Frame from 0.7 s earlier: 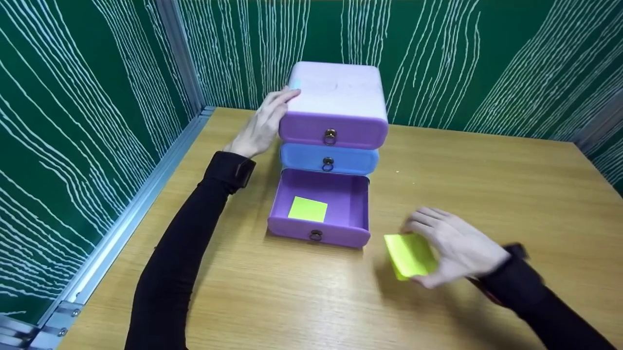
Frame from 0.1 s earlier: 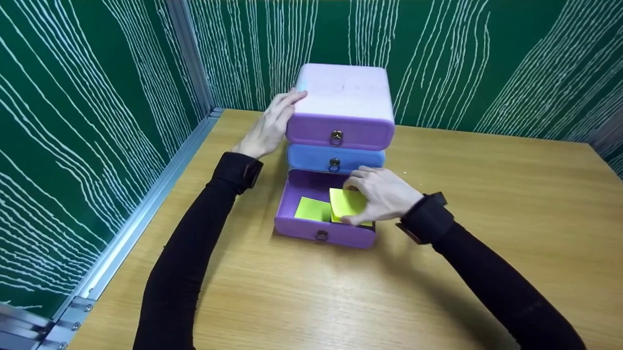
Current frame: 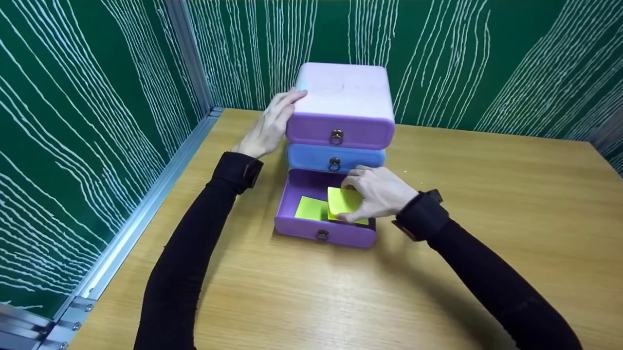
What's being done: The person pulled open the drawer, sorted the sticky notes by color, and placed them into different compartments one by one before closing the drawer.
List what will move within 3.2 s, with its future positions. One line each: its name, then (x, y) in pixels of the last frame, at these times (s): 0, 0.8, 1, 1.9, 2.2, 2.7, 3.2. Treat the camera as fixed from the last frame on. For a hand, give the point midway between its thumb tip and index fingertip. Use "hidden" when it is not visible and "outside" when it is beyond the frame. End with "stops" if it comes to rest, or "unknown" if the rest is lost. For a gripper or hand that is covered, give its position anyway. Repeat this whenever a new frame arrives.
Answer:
purple drawer with ring pull: (325, 216) (325, 216) (325, 216) (325, 216) (325, 216) (328, 211) (330, 198)
right hand: (355, 204) (347, 204) (354, 204) (390, 220) (396, 247) (395, 231) (394, 210)

